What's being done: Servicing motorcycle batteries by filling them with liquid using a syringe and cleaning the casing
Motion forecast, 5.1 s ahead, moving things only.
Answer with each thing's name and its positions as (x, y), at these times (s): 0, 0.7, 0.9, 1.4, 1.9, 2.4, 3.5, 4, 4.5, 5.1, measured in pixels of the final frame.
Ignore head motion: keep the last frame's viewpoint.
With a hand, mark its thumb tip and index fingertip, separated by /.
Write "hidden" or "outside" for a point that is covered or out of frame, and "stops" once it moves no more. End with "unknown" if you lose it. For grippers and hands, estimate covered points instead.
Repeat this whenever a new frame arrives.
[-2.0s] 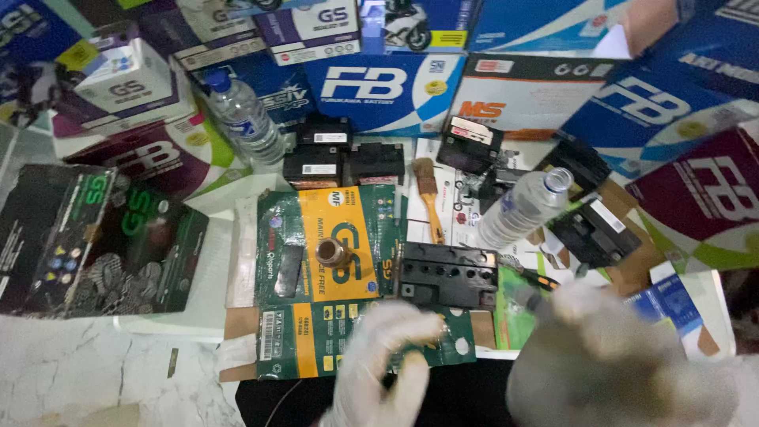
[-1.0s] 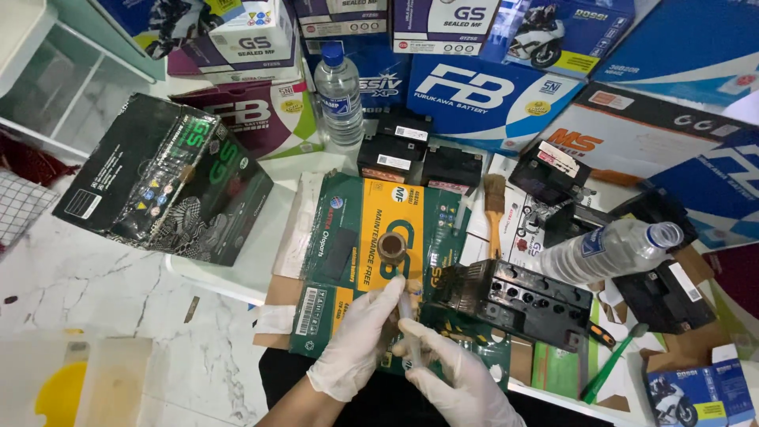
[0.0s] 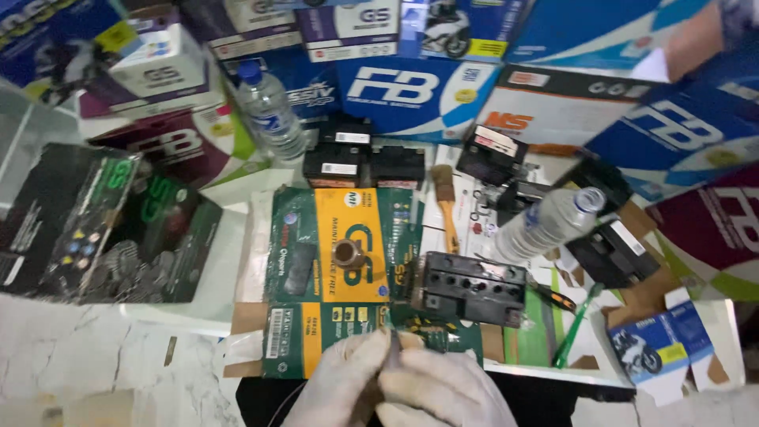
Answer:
clear plastic syringe: (393, 353) (608, 277) (613, 279) (579, 261) (578, 259) (578, 269) (576, 273) (581, 267) stops
left hand: (383, 338)/(414, 348) (500, 271)/(518, 252) (528, 269)/(541, 246) (587, 287)/(598, 234) (591, 280)/(608, 247) (592, 285)/(607, 257) (589, 288)/(606, 262) (599, 284)/(612, 256) (600, 280)/(616, 255) (608, 280)/(620, 252)
right hand: (411, 408)/(395, 377) (592, 292)/(633, 244) (598, 293)/(643, 244) (555, 287)/(570, 255) (554, 295)/(561, 252) (551, 292)/(562, 252) (547, 298)/(562, 257) (549, 295)/(564, 259) (550, 296)/(566, 262) (550, 294)/(562, 265)

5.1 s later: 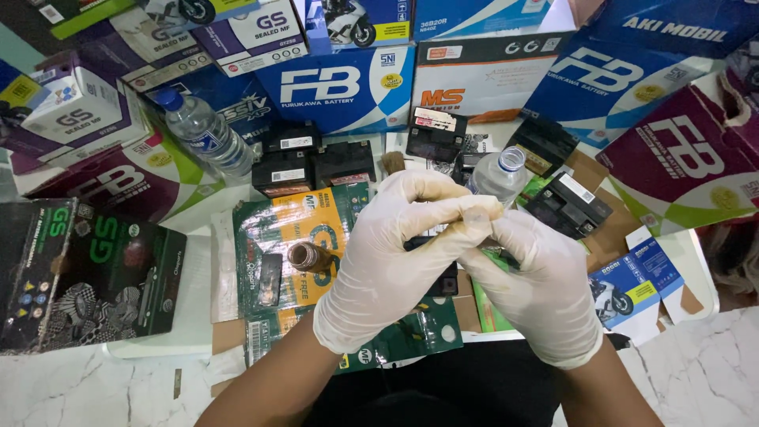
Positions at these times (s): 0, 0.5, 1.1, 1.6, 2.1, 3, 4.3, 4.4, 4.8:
clear plastic syringe: (476, 222) (477, 221) (479, 222) (481, 220) (484, 217) (490, 216) (499, 241) (503, 252) (379, 345)
left hand: (485, 235)/(492, 205) (486, 235)/(492, 206) (486, 239)/(496, 206) (487, 236)/(496, 204) (491, 235)/(501, 200) (497, 235)/(509, 198) (512, 289)/(522, 208) (479, 299)/(494, 214) (332, 342)/(373, 314)
right hand: (459, 258)/(465, 228) (461, 256)/(467, 225) (461, 257)/(466, 228) (461, 258)/(463, 224) (460, 257)/(463, 223) (463, 259)/(466, 221) (487, 272)/(495, 242) (495, 273)/(514, 253) (386, 404)/(405, 379)

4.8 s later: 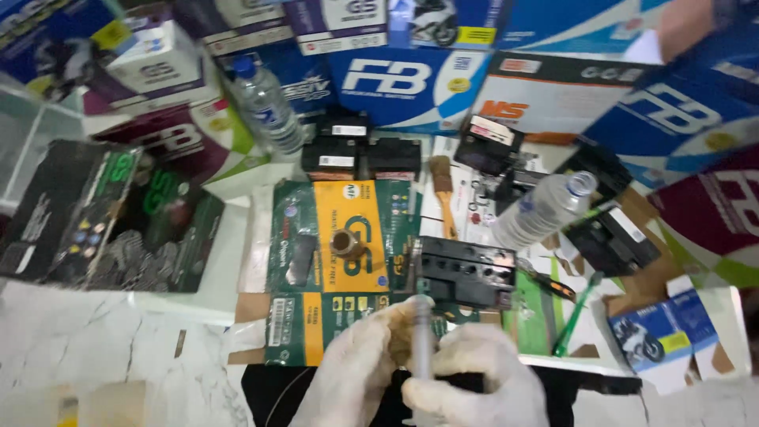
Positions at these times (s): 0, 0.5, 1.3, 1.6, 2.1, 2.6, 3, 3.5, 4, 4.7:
clear plastic syringe: (422, 342) (368, 349) (368, 325) (365, 318) (366, 325) (560, 305) (614, 272) (607, 242) (576, 239) (573, 238)
left hand: (381, 329)/(421, 310) (351, 315)/(377, 307) (344, 290)/(373, 290) (344, 289)/(370, 290) (339, 293)/(369, 289) (419, 348)/(439, 319) (468, 273)/(462, 222) (449, 259)/(463, 231) (446, 259)/(461, 231) (446, 251)/(466, 224)
right hand: (416, 401)/(440, 380) (375, 375)/(355, 357) (380, 372)/(360, 333) (372, 361)/(355, 330) (362, 378)/(371, 319) (682, 372)/(690, 320) (719, 272)/(725, 215) (642, 230)/(634, 203) (600, 230)/(565, 221) (607, 221)/(563, 235)

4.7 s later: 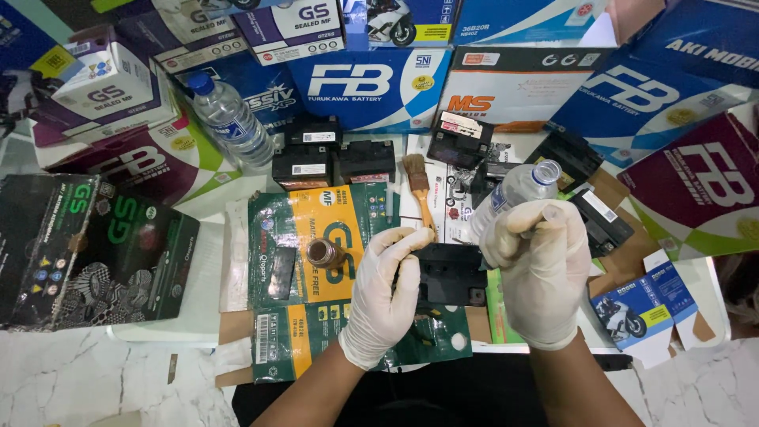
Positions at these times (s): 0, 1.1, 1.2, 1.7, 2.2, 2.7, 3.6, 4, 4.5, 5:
clear plastic syringe: (528, 230) (522, 241) (500, 265) (437, 333) (354, 353) (347, 342) (317, 390) (321, 353) (349, 338) (338, 347)
left hand: (409, 256)/(427, 226) (407, 257)/(426, 226) (412, 263)/(424, 233) (366, 375)/(408, 352) (330, 319)/(349, 326) (324, 304)/(354, 308) (313, 362)/(326, 352) (334, 347)/(322, 337) (355, 330)/(340, 310) (320, 314)/(307, 297)
right hand: (557, 210)/(519, 227) (575, 202)/(534, 232) (574, 227)/(544, 239) (483, 365)/(482, 372) (388, 411)/(373, 341) (367, 382)/(347, 339) (398, 382)/(394, 368) (416, 374)/(417, 363) (464, 353)/(465, 345) (464, 346)/(464, 330)

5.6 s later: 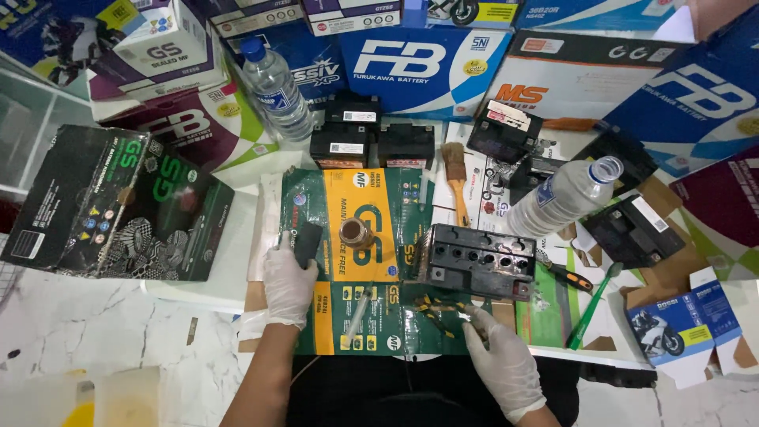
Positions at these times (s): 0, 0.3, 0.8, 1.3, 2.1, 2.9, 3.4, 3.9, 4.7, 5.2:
flat black battery cover: (307, 243) (280, 243) (442, 278) (485, 281) (483, 241) (477, 242) stops
left hand: (309, 266)/(284, 234) (283, 259)/(270, 228) (419, 305)/(429, 259) (458, 315)/(454, 228) (450, 260)/(456, 216) (443, 242)/(446, 213) (430, 227)/(447, 213) (441, 223)/(454, 207) (447, 248)/(458, 202) (448, 251)/(461, 202)
right hand: (469, 332)/(468, 314) (471, 343)/(469, 326) (521, 364)/(538, 300) (534, 309)/(539, 312) (530, 294)/(522, 256) (518, 266)/(513, 228) (521, 248)/(500, 226) (515, 239)/(500, 226) (484, 258)/(494, 217) (503, 250)/(504, 211)

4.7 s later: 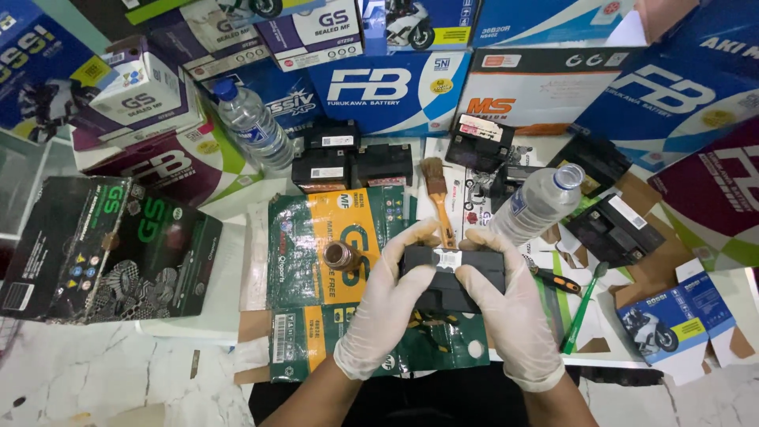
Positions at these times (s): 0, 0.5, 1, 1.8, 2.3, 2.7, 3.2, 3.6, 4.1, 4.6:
flat black battery cover: (452, 263) (454, 263) (449, 265) (453, 265) (315, 210) (231, 215) (262, 226) (261, 226) (283, 218) (283, 218)
black motorcycle battery: (452, 280) (454, 280) (449, 281) (452, 278) (320, 222) (241, 221) (271, 230) (270, 230) (293, 222) (293, 222)
left hand: (424, 273)/(432, 226) (426, 276)/(434, 227) (411, 267)/(430, 226) (451, 327)/(431, 241) (345, 261)/(286, 195) (273, 232)/(205, 223) (295, 240)/(243, 231) (297, 244)/(225, 228) (317, 304)/(274, 249) (462, 292)/(450, 233)
right hand: (463, 279)/(470, 236) (480, 270)/(479, 231) (478, 272)/(476, 226) (465, 295)/(492, 225) (463, 249)/(482, 185) (413, 255)/(425, 232) (421, 260)/(430, 243) (446, 252)/(450, 224) (586, 299)/(642, 289) (577, 295)/(603, 271)

